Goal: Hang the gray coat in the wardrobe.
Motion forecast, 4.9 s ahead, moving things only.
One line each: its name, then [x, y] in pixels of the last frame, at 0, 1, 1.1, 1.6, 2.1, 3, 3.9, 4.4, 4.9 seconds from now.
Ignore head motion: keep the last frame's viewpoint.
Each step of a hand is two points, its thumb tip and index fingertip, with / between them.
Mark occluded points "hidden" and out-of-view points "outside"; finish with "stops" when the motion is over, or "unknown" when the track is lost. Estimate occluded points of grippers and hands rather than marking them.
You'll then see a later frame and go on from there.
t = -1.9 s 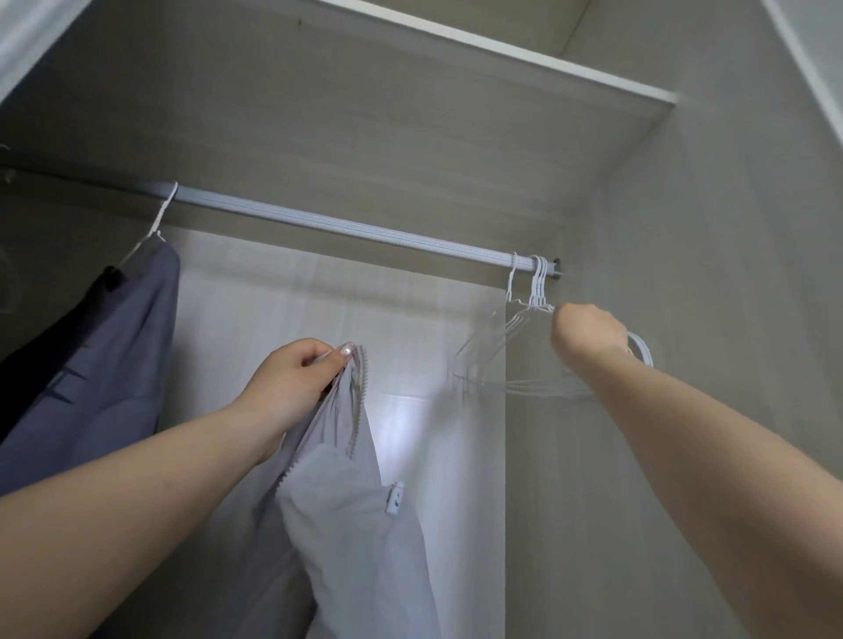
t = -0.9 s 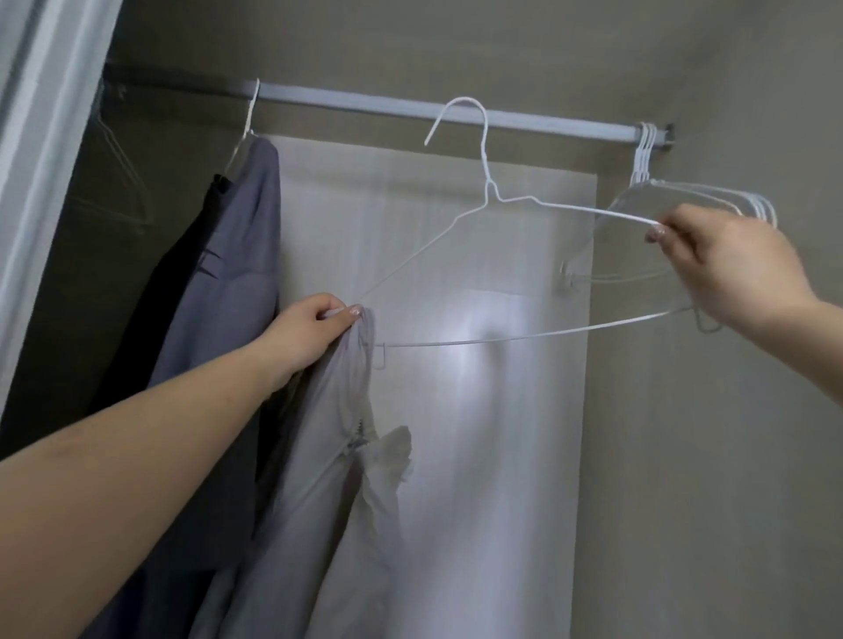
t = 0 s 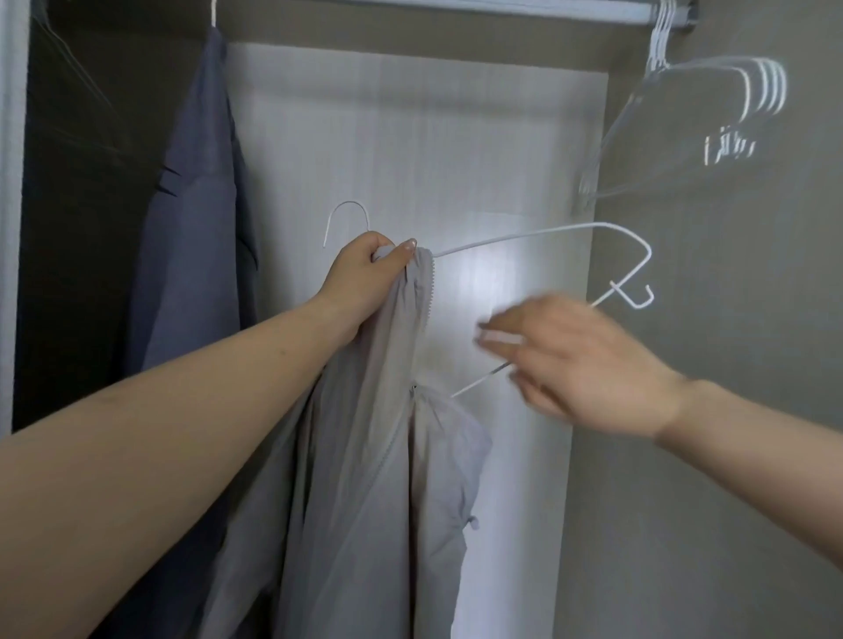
gray hooded zip coat: [369, 474] [346, 540] [345, 544] [348, 597] [348, 598] [367, 580] [378, 605] [383, 592] [376, 598]
white wire hanger: [428, 257] [412, 282] [402, 282] [379, 312] [399, 294] [357, 295] [335, 320] [352, 379] [353, 402]
left hand: [410, 237]/[396, 261] [397, 273]/[378, 294] [387, 274]/[371, 295] [362, 299]/[346, 319] [398, 292]/[403, 315] [357, 294]/[371, 316] [336, 311]/[325, 344] [382, 380]/[353, 393] [374, 411]/[339, 414]
right hand: [510, 365]/[484, 333] [385, 509]/[350, 490] [381, 519]/[346, 512] [395, 545]/[412, 539] [354, 592]/[358, 571] [354, 504]/[350, 444] [444, 543]/[418, 472] [512, 497]/[477, 459] [548, 476]/[514, 493]

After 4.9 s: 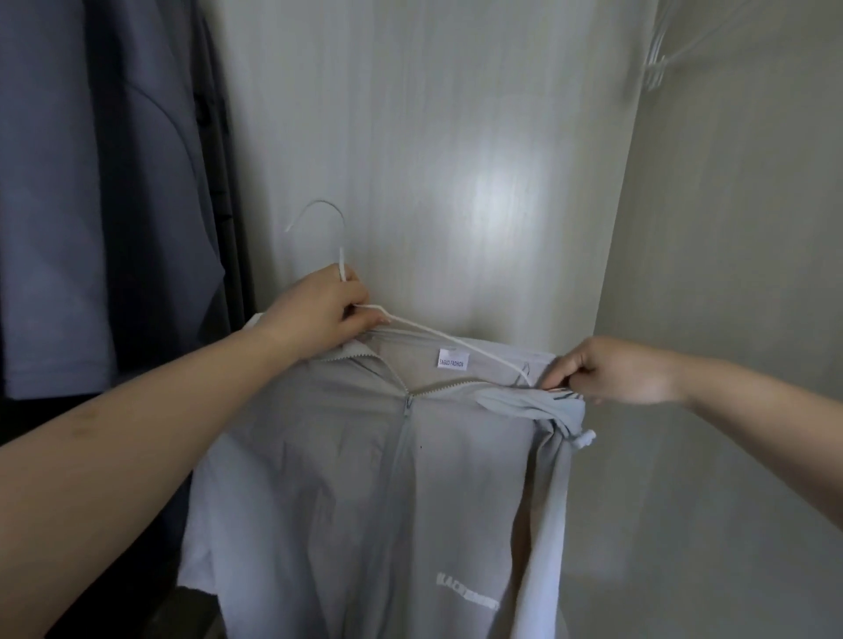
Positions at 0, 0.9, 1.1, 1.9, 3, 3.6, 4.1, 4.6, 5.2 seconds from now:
gray hooded zip coat: [395, 494] [437, 462] [424, 462] [419, 473] [348, 466] [382, 427] [392, 227] [279, 67] [230, 94]
white wire hanger: [362, 306] [468, 245] [447, 255] [447, 233] [337, 236] [386, 188] outside outside outside
left hand: [386, 315]/[348, 319] [377, 267]/[376, 271] [356, 270]/[356, 274] [441, 255]/[421, 246] [297, 276]/[323, 282] [403, 174]/[424, 196] outside outside outside
right hand: [574, 381]/[536, 398] [531, 295]/[534, 317] [570, 323]/[553, 323] [475, 312]/[474, 303] [495, 276]/[483, 293] [398, 234]/[390, 264] [377, 17]/[353, 8] outside outside

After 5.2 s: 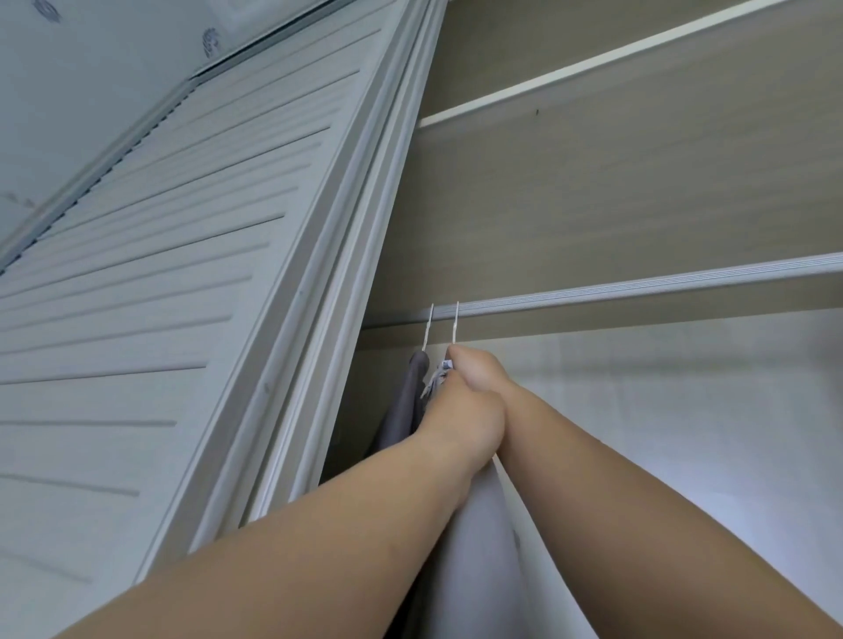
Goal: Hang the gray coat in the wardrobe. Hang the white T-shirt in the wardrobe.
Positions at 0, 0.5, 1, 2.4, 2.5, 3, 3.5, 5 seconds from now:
gray hooded zip coat: [472, 553] [516, 594] hidden hidden hidden hidden hidden hidden
white wire hanger: [453, 343] [472, 347] stops
left hand: [480, 396]/[472, 386] [498, 443]/[485, 400] unknown
right hand: [451, 363]/[448, 371] [514, 361]/[516, 385] outside unknown

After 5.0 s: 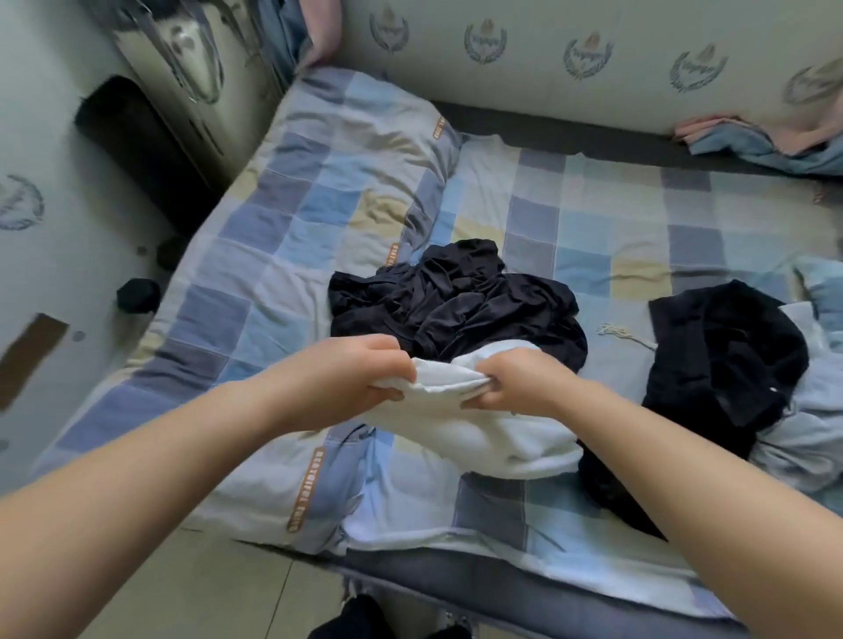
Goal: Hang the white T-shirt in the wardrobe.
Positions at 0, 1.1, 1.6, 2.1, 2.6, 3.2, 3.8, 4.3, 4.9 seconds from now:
white T-shirt with red lettering: [474, 422] [528, 513] hidden hidden hidden hidden hidden hidden hidden

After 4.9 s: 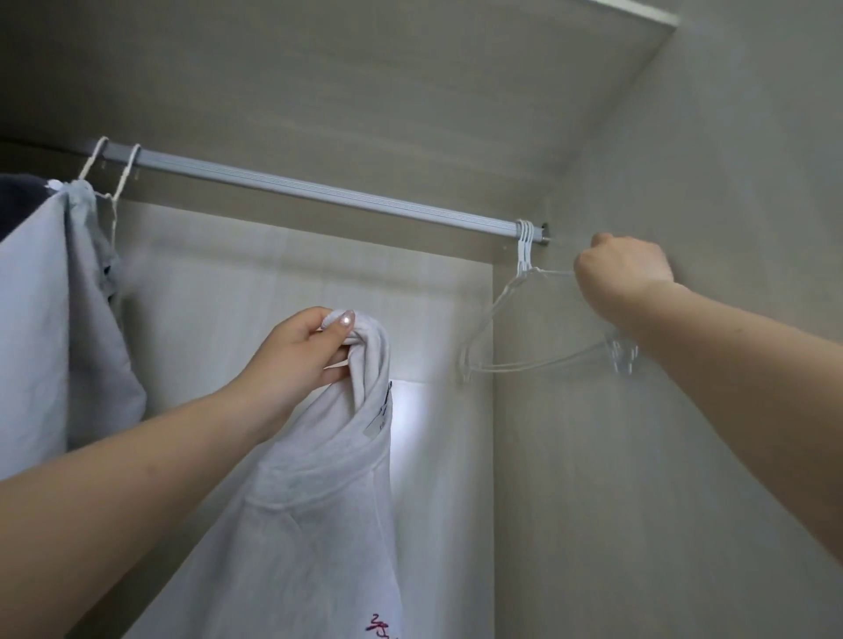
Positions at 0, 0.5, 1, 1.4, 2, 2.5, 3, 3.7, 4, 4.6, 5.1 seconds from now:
white T-shirt with red lettering: [310, 520] [298, 536] outside outside outside outside outside outside outside outside outside
white wire hanger: [524, 277] [430, 234] [391, 253] [369, 280] [338, 289] [287, 351] [250, 393] [169, 411] [160, 449] [292, 457] [347, 454]
left hand: [346, 314]/[360, 331] [328, 343]/[339, 355] [235, 399]/[222, 413] [204, 393]/[185, 411] [180, 379]/[159, 396] [236, 381]/[212, 397] [257, 358]/[242, 362] [167, 375]/[171, 374] [165, 412]/[169, 402] [306, 432]/[301, 409] [221, 507]/[210, 518]
right hand: [607, 268]/[598, 260] [547, 232]/[547, 227] [512, 282]/[514, 279] [498, 299]/[494, 286] [480, 316]/[469, 297] [438, 364]/[426, 350] [382, 434]/[365, 389] outside [384, 624]/[421, 614] [371, 538]/[366, 532] [431, 530]/[430, 524]

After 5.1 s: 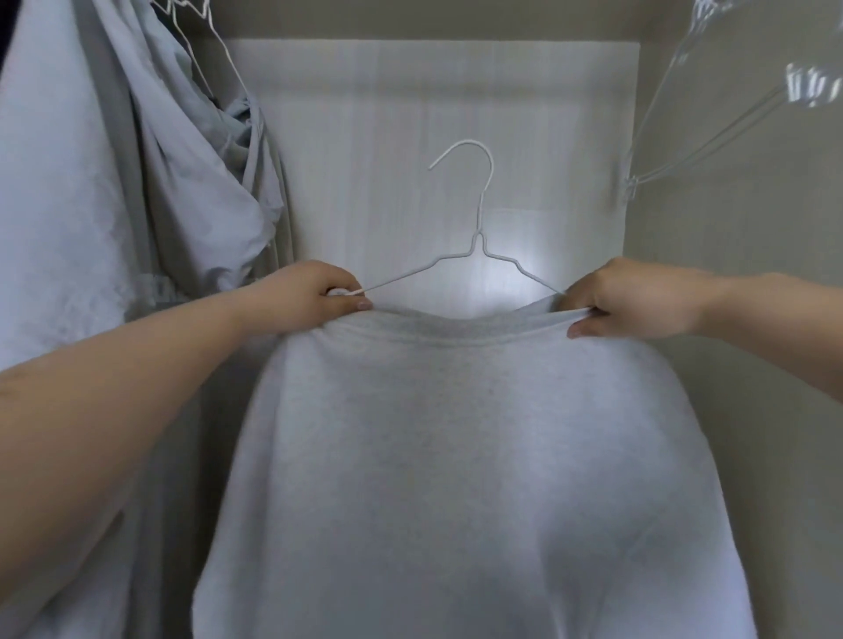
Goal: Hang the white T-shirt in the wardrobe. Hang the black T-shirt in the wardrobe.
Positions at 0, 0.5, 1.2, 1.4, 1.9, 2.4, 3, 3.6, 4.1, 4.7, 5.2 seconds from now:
white T-shirt with red lettering: [468, 481] [473, 480] [460, 394] [423, 342] [252, 203] [206, 193] [169, 216] [145, 390] [145, 390] hidden hidden
white wire hanger: [478, 253] [476, 257] [398, 196] [390, 139] outside outside [176, 4] outside hidden hidden hidden
left hand: [371, 304]/[364, 313] [374, 278]/[387, 288] [373, 187]/[376, 204] [379, 153]/[405, 164] [264, 28]/outside [184, 36]/[216, 44] [169, 60]/[201, 27] outside unknown
right hand: [564, 326]/[562, 324] [557, 327]/[540, 320] [474, 236]/[458, 267] [404, 177]/[385, 187] [249, 0]/[246, 6] [190, 14]/[187, 21] [187, 36]/[197, 55] [27, 169]/outside unknown

